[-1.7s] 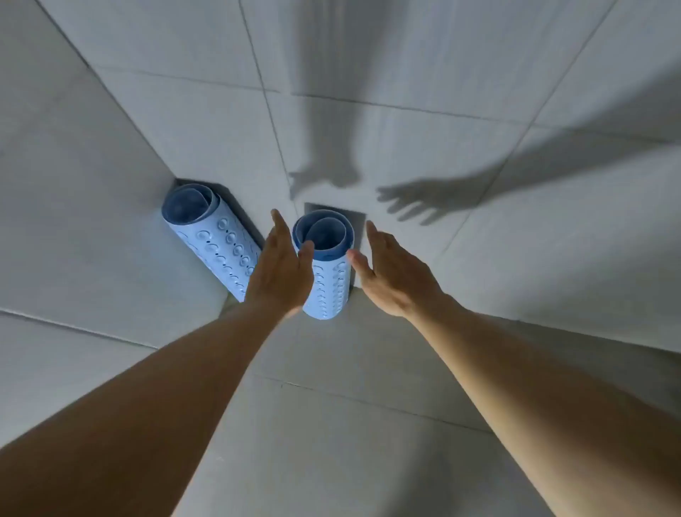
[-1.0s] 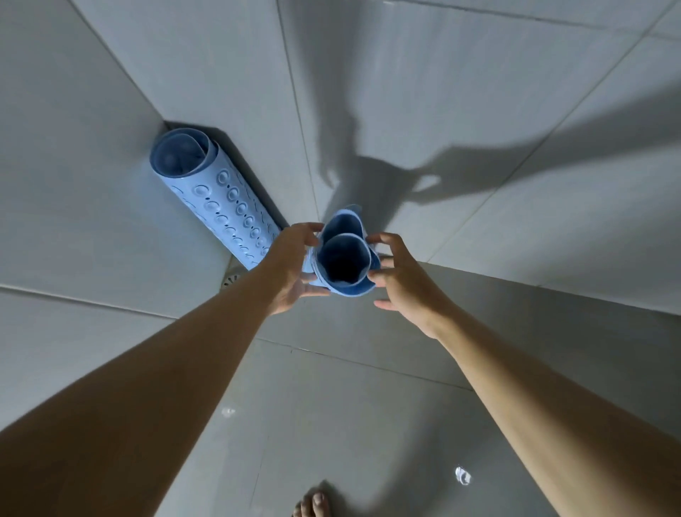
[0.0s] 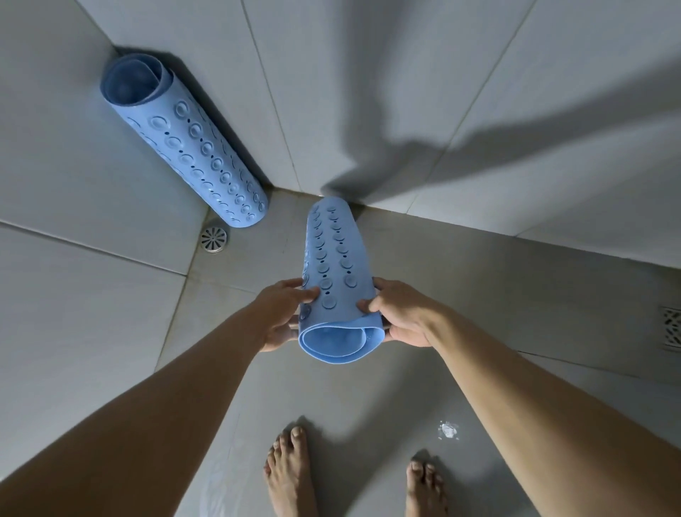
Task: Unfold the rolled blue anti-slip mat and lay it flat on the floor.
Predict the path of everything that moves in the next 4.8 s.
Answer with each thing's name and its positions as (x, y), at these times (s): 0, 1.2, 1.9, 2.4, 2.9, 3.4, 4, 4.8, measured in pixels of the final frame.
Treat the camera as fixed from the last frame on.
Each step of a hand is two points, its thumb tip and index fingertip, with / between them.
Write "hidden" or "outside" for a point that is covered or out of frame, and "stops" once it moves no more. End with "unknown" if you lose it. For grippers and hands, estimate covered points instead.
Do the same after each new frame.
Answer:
blue anti-slip mat: (337, 272) (469, 391) (444, 378) (435, 376) (418, 367) (412, 360) (420, 360) (440, 362)
left hand: (323, 296)/(313, 285) (435, 423)/(448, 397) (429, 385)/(421, 356) (402, 378)/(397, 343) (411, 378)/(399, 349) (409, 377)/(392, 345) (411, 373)/(400, 344) (463, 379)/(458, 352)
right hand: (361, 308)/(348, 292) (484, 441)/(473, 404) (450, 413)/(455, 370) (431, 391)/(454, 363) (431, 392)/(449, 365) (420, 396)/(445, 357) (443, 384)/(479, 362) (495, 385)/(533, 364)

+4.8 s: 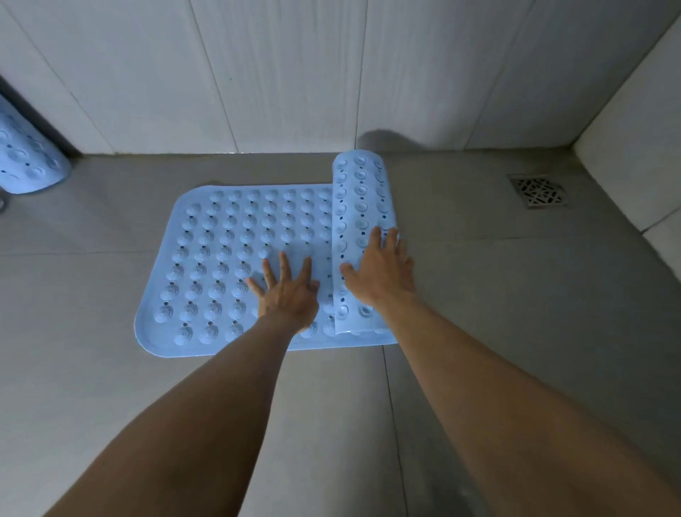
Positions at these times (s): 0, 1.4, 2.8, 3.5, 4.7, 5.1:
blue anti-slip mat: (279, 261) (317, 261) (341, 260) (337, 248) stops
left hand: (316, 278)/(306, 253) (415, 276)/(406, 248) (315, 245)/(302, 222) (244, 215)/(230, 192) (249, 210)/(232, 187) (321, 200)/(306, 178)
right hand: (346, 262)/(381, 226) (453, 281)/(459, 225) (359, 243)/(364, 217) (260, 209)/(277, 188) (268, 208)/(273, 187) (362, 199)/(374, 181)

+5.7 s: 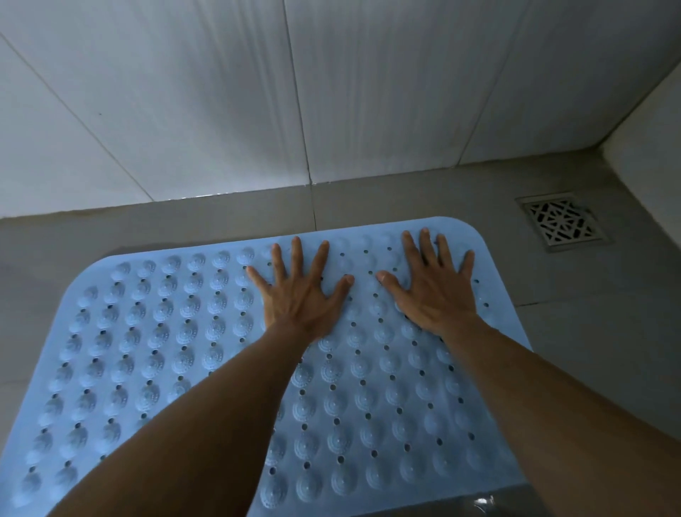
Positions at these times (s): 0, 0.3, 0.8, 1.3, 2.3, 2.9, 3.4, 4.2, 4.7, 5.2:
left hand: (349, 274)/(323, 238) (348, 274)/(321, 238) (346, 273)/(316, 236) (243, 320)/(230, 283) (133, 423)/(103, 371) (146, 416)/(122, 363) (355, 388)/(335, 341) (382, 380)/(353, 334) (374, 373)/(354, 330) (380, 374)/(352, 327)
right hand: (383, 271)/(409, 230) (387, 266)/(410, 229) (389, 264)/(410, 229) (295, 306)/(319, 265) (176, 418)/(217, 359) (194, 407)/(224, 349) (424, 382)/(442, 332) (426, 374)/(440, 325) (425, 368)/(419, 325) (419, 368)/(418, 324)

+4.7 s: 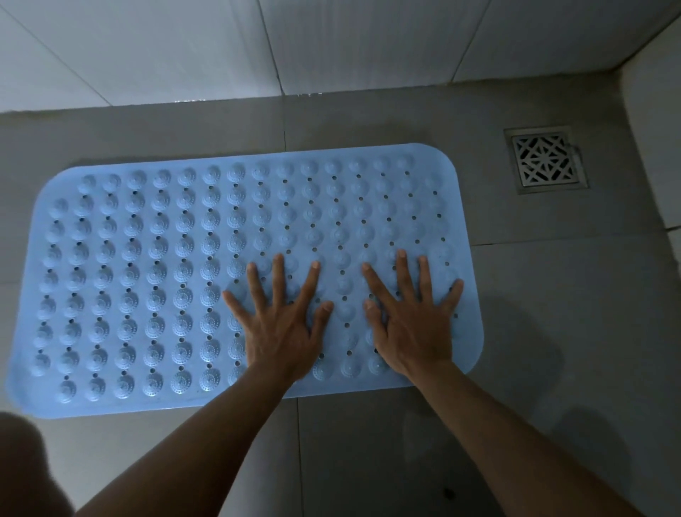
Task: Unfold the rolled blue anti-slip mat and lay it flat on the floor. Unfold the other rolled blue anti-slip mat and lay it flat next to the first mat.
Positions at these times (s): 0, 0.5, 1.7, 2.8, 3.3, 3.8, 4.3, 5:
left hand: (326, 302)/(311, 263) (328, 304)/(308, 261) outside outside outside outside outside outside
right hand: (372, 300)/(373, 262) (366, 300)/(370, 262) outside outside outside outside outside outside

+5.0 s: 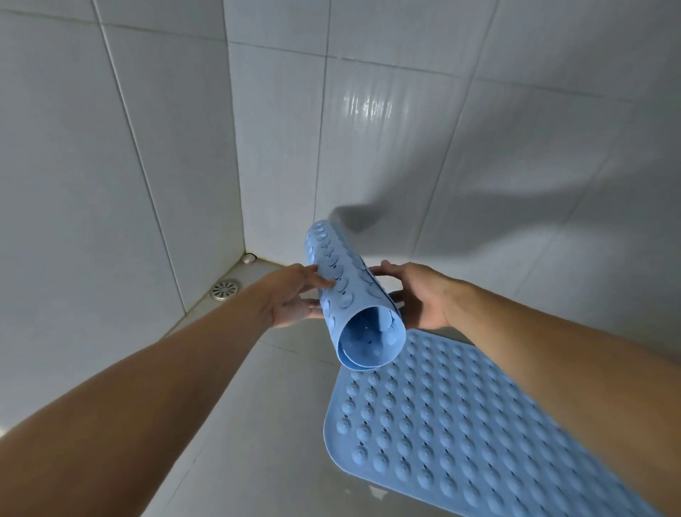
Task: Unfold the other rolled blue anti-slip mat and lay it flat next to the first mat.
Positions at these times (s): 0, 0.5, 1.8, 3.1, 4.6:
blue anti-slip mat: (351, 290) (517, 368) outside outside outside
left hand: (335, 293)/(330, 272) (462, 373)/(455, 326) outside outside outside
right hand: (378, 270)/(362, 283) (507, 362)/(480, 353) outside outside outside

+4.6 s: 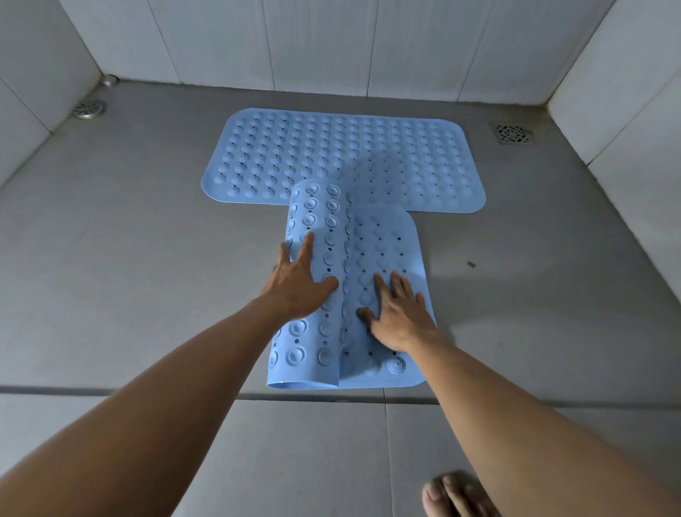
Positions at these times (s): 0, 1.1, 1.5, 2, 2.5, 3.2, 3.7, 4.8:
blue anti-slip mat: (346, 290) (361, 292) (368, 290) (371, 289) (369, 289) (373, 292) (365, 290) (335, 286)
left hand: (334, 279)/(309, 230) (319, 267)/(318, 237) (334, 274)/(317, 233) (339, 269)/(324, 232) (307, 277)/(298, 230) (301, 282)/(289, 236) (264, 281)/(264, 253) (215, 290)/(213, 270)
right hand: (360, 306)/(379, 271) (369, 301)/(377, 271) (390, 298)/(394, 270) (370, 301)/(390, 272) (385, 300)/(402, 271) (363, 301)/(391, 273) (347, 296)/(367, 269) (368, 288)/(400, 262)

